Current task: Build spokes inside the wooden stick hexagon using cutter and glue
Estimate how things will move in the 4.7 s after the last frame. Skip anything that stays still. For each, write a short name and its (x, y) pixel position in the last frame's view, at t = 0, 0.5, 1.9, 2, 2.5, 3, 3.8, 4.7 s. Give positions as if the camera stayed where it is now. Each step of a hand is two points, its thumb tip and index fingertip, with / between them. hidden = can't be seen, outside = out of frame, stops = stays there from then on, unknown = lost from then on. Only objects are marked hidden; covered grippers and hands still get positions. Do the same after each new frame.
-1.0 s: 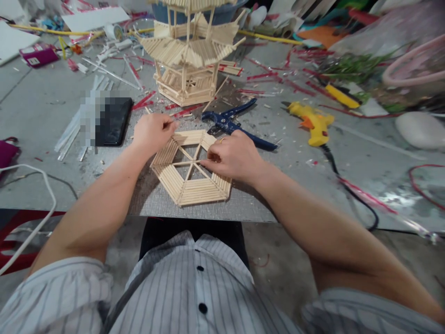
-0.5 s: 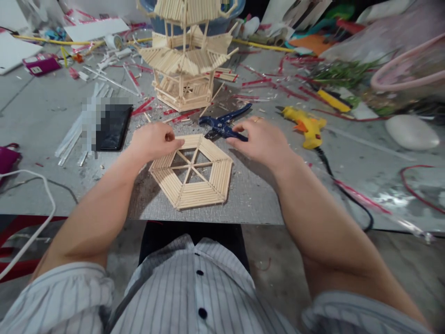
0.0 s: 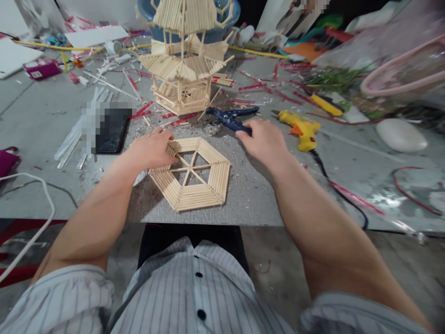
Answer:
wooden stick hexagon: (190, 171) (182, 166) (178, 168) stops
blue-handled cutter: (231, 119) (233, 121) (231, 110) stops
thin wooden stick: (210, 103) (210, 103) (210, 103) hidden hidden hidden hidden (198, 118)
left hand: (176, 160)/(171, 142) (166, 151)/(170, 135) unknown
right hand: (238, 133)/(238, 129) (241, 134)/(242, 129) (208, 116)/(206, 121) (203, 116)/(202, 122) (200, 121)/(201, 125) (198, 126)/(200, 130) (201, 124)/(207, 129) (199, 131)/(194, 135)

